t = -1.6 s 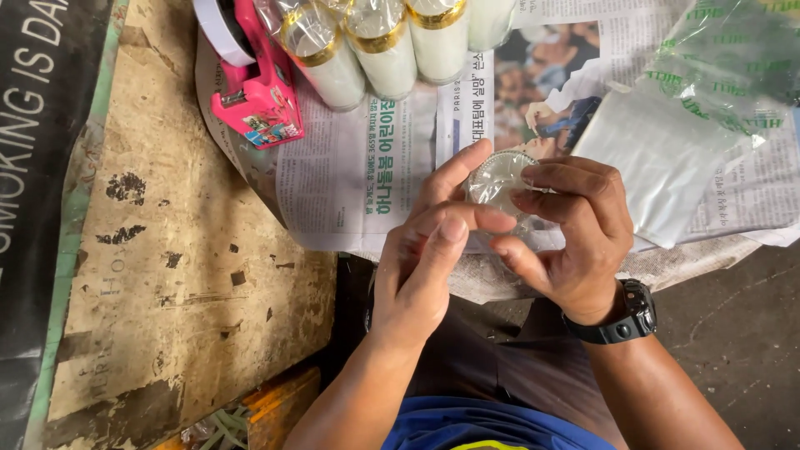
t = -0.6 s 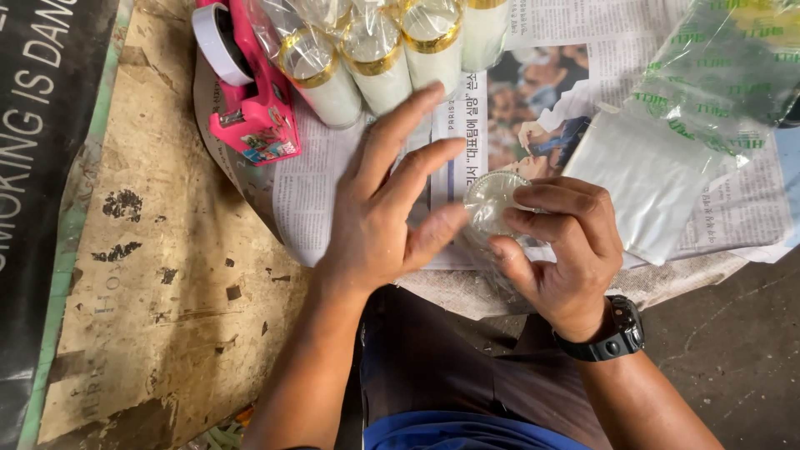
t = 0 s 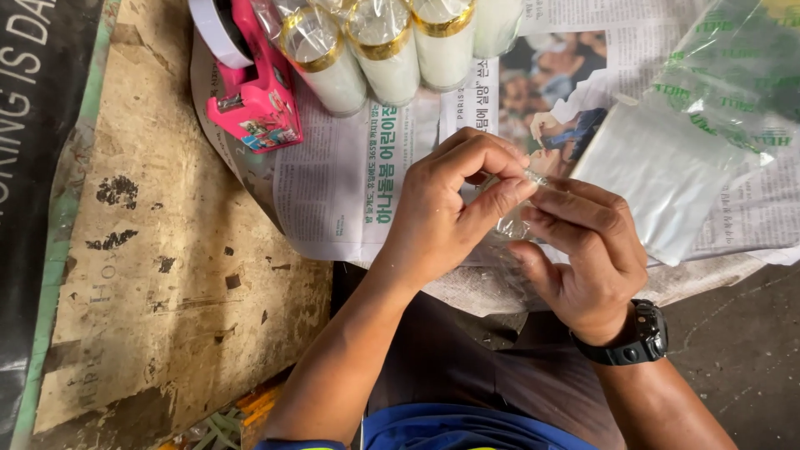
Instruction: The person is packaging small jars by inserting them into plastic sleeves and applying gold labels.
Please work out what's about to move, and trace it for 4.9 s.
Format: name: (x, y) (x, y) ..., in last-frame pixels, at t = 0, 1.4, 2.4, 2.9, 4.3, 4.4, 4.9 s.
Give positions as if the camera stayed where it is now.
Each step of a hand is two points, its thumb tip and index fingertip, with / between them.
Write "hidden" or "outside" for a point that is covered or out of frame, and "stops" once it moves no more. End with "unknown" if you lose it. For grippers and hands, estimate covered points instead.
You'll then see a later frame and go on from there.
white candle jar with gold rim: (502, 206) (613, 173) hidden hidden hidden hidden hidden
white candle jar with gold rim: hidden hidden hidden (606, 22) (532, 68) stops
clear plastic sleeve: hidden hidden hidden hidden (684, 190) (690, 192) (714, 144)
stack of clear plastic sleeves: (656, 177) (656, 177) (656, 177) (656, 177) (688, 186) (691, 189) (649, 189)
left hand: (531, 184)/(517, 182) (581, 225)/(574, 134) unknown
right hand: (515, 247)/(530, 214) (664, 155)/(645, 104) (597, 224)/(615, 175) (594, 223)/(610, 171) (687, 194)/(716, 151) (720, 174)/(718, 174) (652, 179)/(703, 131)

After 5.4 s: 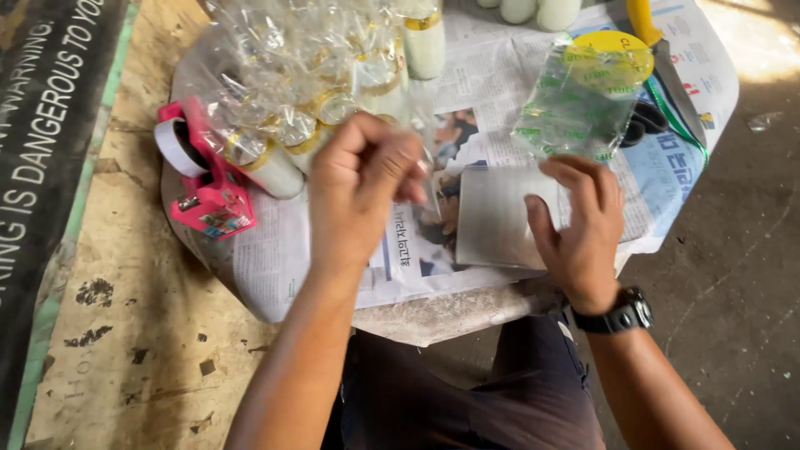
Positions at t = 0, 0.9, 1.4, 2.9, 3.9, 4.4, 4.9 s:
white candle jar with gold rim: (340, 122) (340, 122) (367, 152) (391, 320) (414, 226) (391, 233) (363, 313)
clear plastic sleeve: (422, 169) (501, 217) (545, 228) (413, 279) (433, 241) (412, 230) (406, 241)
left hand: (418, 142)/(406, 151) (443, 240)/(435, 233) (389, 169)/(397, 142) (404, 345)/(386, 252) (392, 235)/(408, 215) (355, 206)/(366, 190) (370, 151)/(371, 136)
right hand: (526, 195)/(544, 168) (574, 187)/(573, 190) (602, 197)/(587, 199) (427, 272)/(415, 263) (464, 209)/(445, 203) (452, 183)/(430, 171) (478, 167)/(476, 163)

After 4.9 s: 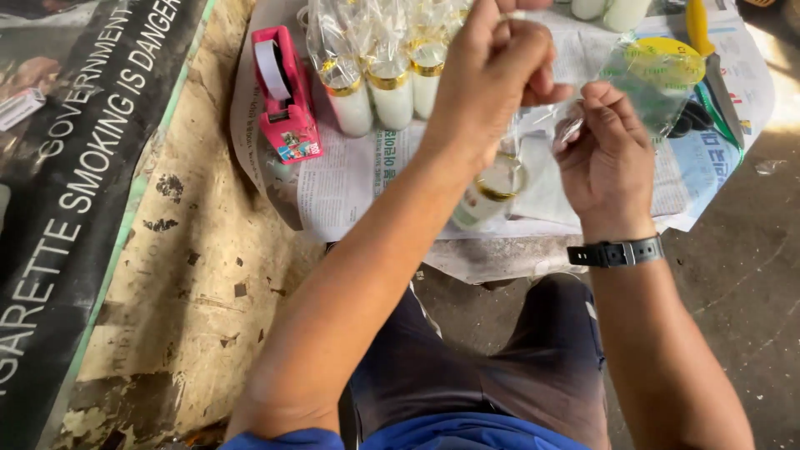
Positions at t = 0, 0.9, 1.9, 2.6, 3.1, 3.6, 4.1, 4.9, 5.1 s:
white candle jar with gold rim: (489, 190) (504, 149) (490, 160) (481, 163) (486, 168) (481, 170) (481, 176) (473, 177) (474, 179)
clear plastic sleeve: (519, 148) (564, 110) (528, 162) (522, 160) (522, 162) (515, 167) (512, 180) (491, 189) (492, 190)
left hand: (545, 36)/(539, 29) (493, 191)/(467, 141) (441, 151)/(436, 154) (463, 178)/(452, 159) (452, 181)/(451, 185) (447, 186)/(442, 191) (442, 184)/(432, 189) (272, 104)/(267, 103) (272, 97)/(273, 128)
right hand: (590, 95)/(591, 90) (632, 121)/(637, 95) (552, 160)/(552, 135) (519, 165)/(519, 168) (519, 184)/(524, 186) (519, 195)/(522, 191) (532, 193)/(520, 176) (519, 190)/(517, 178) (519, 191)/(518, 179)

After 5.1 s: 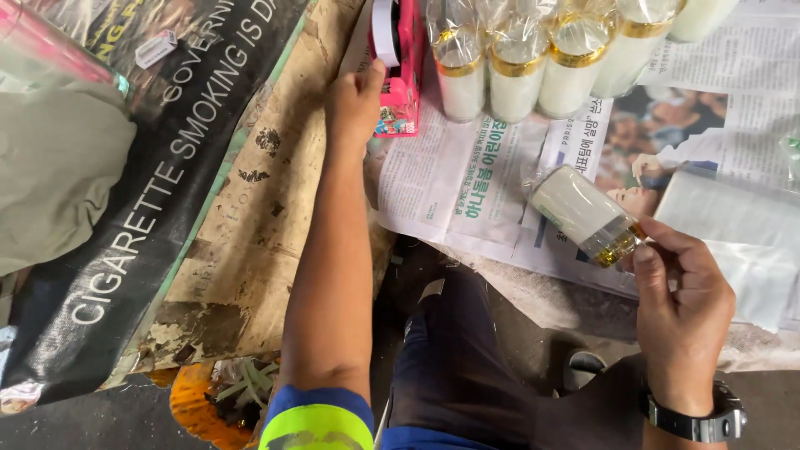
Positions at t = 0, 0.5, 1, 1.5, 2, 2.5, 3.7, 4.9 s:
white candle jar with gold rim: (585, 215) (587, 214) (581, 214) (595, 213) (605, 219) (597, 216) (595, 225) (569, 237)
clear plastic sleeve: (605, 231) (611, 233) (602, 232) (616, 234) (634, 246) (628, 247) (634, 256) (599, 250)
left hand: (378, 63)/(372, 97) (342, 82)/(350, 76) (369, 111)/(373, 110) (592, 236)/(609, 253) (633, 238)/(647, 244) (619, 256)/(653, 219) (634, 288)/(646, 222) (350, 77)/(355, 73)
right hand: (644, 246)/(647, 226) (646, 249)/(649, 226) (639, 246)/(643, 224) (648, 251)/(647, 225) (649, 251)/(649, 231) (643, 255)/(647, 236) (640, 258)/(647, 214) (630, 269)/(630, 228)

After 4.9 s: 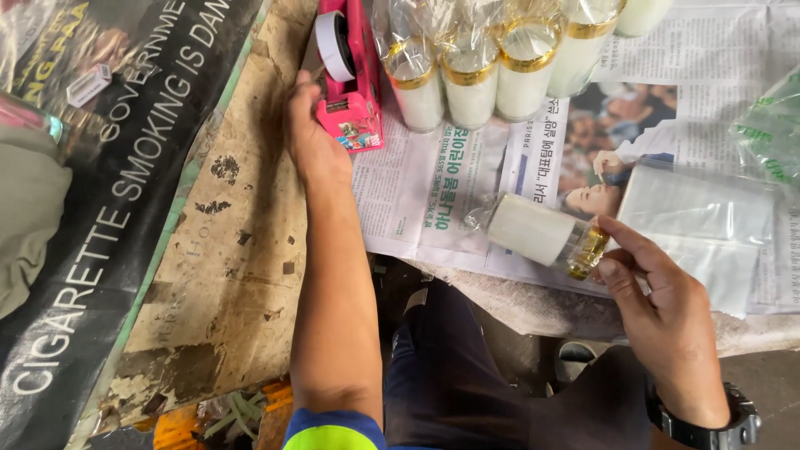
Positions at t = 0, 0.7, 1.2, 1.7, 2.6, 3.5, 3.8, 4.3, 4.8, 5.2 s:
white candle jar with gold rim: (545, 236) (546, 237) (547, 237) (545, 232) (545, 237) (551, 242) (548, 247) (573, 220) (592, 219) (584, 228)
pink tape dispenser: (346, 80) (347, 93) (364, 97) stops
clear plastic sleeve: (575, 246) (574, 247) (576, 246) (571, 241) (571, 244) (578, 251) (578, 257) (583, 246) (591, 248) (578, 258)
left hand: (308, 91)/(314, 87) (349, 135)/(354, 130) (450, 212)/(480, 220) (485, 206)/(514, 212) (506, 211)/(508, 208) (513, 229)/(525, 204) (516, 248)/(523, 208) (546, 241)/(630, 163) (574, 244)/(571, 221) (582, 220)/(560, 221)
right hand: (607, 263)/(603, 222) (605, 263)/(602, 224) (613, 261)/(605, 221) (610, 256)/(604, 217) (607, 261)/(602, 220) (606, 272)/(604, 231) (606, 274)/(606, 234) (601, 279)/(606, 222) (583, 257)/(616, 170) (585, 248)/(597, 204)

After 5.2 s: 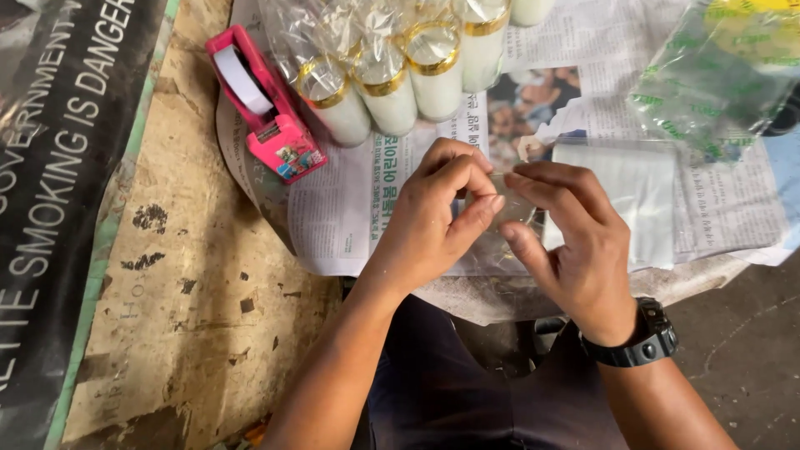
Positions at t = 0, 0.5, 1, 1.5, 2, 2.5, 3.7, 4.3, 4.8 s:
pink tape dispenser: (268, 110) (268, 110) (268, 110) (271, 117) (259, 109) (237, 130) (264, 132) stops
clear plastic sleeve: (502, 235) (497, 231) (490, 228) (489, 232) (487, 237) (488, 238) (491, 225) (499, 211) (500, 206)
left hand: (499, 199)/(481, 203) (491, 200)/(484, 198) (233, 114)/(236, 135) (220, 121)/(220, 103) (301, 125)/(264, 113) (161, 137)/(202, 141) (329, 243)/(367, 247) (466, 230)/(505, 228) (491, 233)/(515, 203)
right hand: (504, 225)/(510, 181) (500, 238)/(510, 200) (497, 229)/(510, 204) (490, 237)/(506, 206) (493, 242)/(508, 212) (494, 245)/(512, 213) (499, 231)/(512, 200) (498, 251)/(513, 192) (507, 225)/(519, 197)

